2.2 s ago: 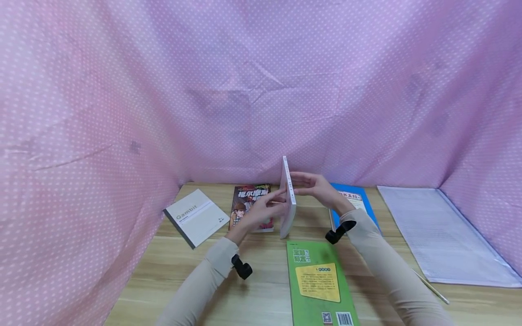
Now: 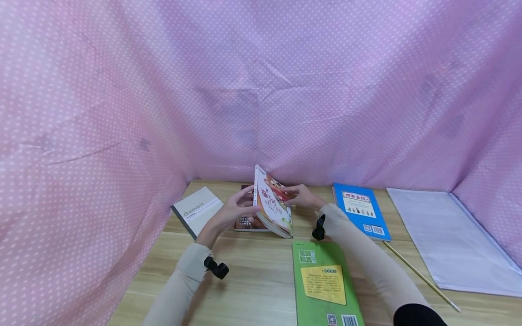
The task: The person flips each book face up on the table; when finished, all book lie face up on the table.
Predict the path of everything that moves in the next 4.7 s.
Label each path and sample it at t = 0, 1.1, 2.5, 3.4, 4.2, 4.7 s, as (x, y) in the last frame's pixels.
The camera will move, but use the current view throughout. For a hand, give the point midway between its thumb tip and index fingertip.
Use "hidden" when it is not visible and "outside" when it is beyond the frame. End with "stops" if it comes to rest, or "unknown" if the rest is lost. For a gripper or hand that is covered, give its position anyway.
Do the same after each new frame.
white and orange cat picture book: (272, 202) (277, 205) (303, 206) stops
left hand: (256, 197) (253, 215) (278, 216) (282, 218) stops
right hand: (281, 198) (290, 198) (314, 198) (316, 198) stops

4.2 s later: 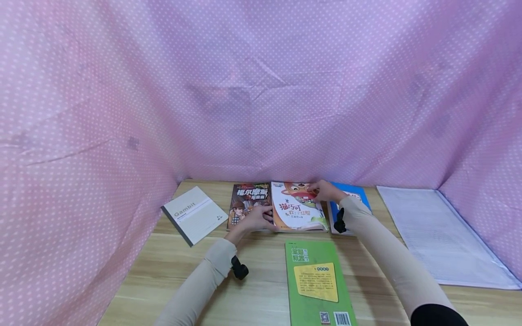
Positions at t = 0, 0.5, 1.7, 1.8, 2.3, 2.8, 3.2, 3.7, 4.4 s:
left hand: (274, 219) (275, 221) (273, 222) (272, 222) (271, 222) (271, 223) (273, 217) (297, 212) (323, 210)
right hand: (309, 197) (310, 197) (309, 198) (308, 198) (307, 198) (307, 198) (309, 198) (316, 192) (339, 185)

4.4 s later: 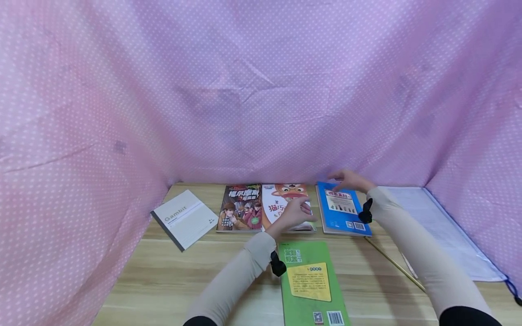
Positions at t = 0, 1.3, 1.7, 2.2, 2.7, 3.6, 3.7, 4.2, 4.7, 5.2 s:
left hand: (314, 210) (326, 219) (325, 221) (325, 222) stops
right hand: (330, 185) (349, 193) (350, 195) (350, 196) (350, 196) (350, 196) (350, 195) (351, 195) (353, 192) (356, 189)

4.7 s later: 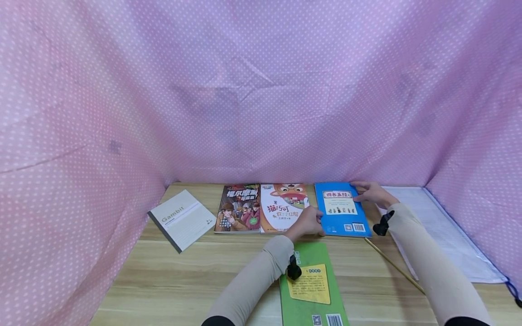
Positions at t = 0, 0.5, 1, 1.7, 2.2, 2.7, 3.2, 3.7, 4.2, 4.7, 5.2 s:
blue book: (341, 208) (342, 208) (342, 206) (341, 202) (339, 199) (335, 197) (329, 199) (324, 200) (316, 202) (305, 205) (305, 204)
left hand: (326, 227) (326, 226) (325, 226) (326, 225) (325, 225) (326, 225) (328, 217) (324, 203) (314, 195) (300, 202) (295, 205)
right hand: (353, 192) (356, 189) (356, 186) (353, 181) (348, 179) (343, 179) (336, 181) (329, 188) (317, 196) (307, 205) (309, 206)

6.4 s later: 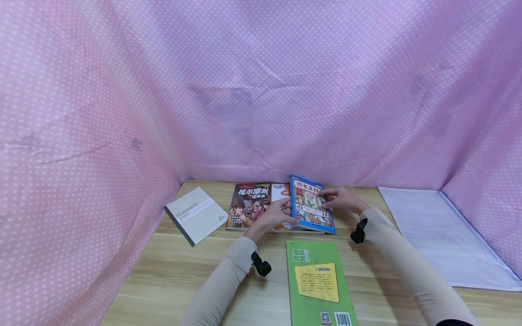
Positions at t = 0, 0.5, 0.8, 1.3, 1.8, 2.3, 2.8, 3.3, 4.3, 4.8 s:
blue book: (311, 205) (312, 205) (314, 205) (322, 207) (331, 208) (337, 208) (342, 209) stops
left hand: (295, 210) (294, 212) (297, 213) (306, 216) (315, 218) (321, 218) (326, 218) (328, 219) stops
right hand: (320, 202) (320, 202) (322, 202) (331, 203) (340, 203) (346, 204) (348, 203) (350, 202) stops

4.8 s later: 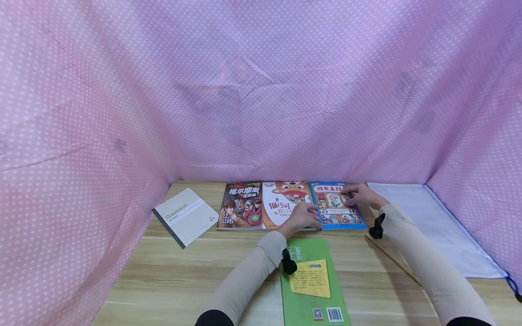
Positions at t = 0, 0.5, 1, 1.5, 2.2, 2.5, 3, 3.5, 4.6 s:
left hand: (320, 218) (320, 217) (302, 221) (275, 244) (277, 254) (277, 251) (278, 265) (281, 282) (282, 278)
right hand: (342, 199) (342, 199) (334, 202) (327, 235) (321, 250) (320, 246) stops

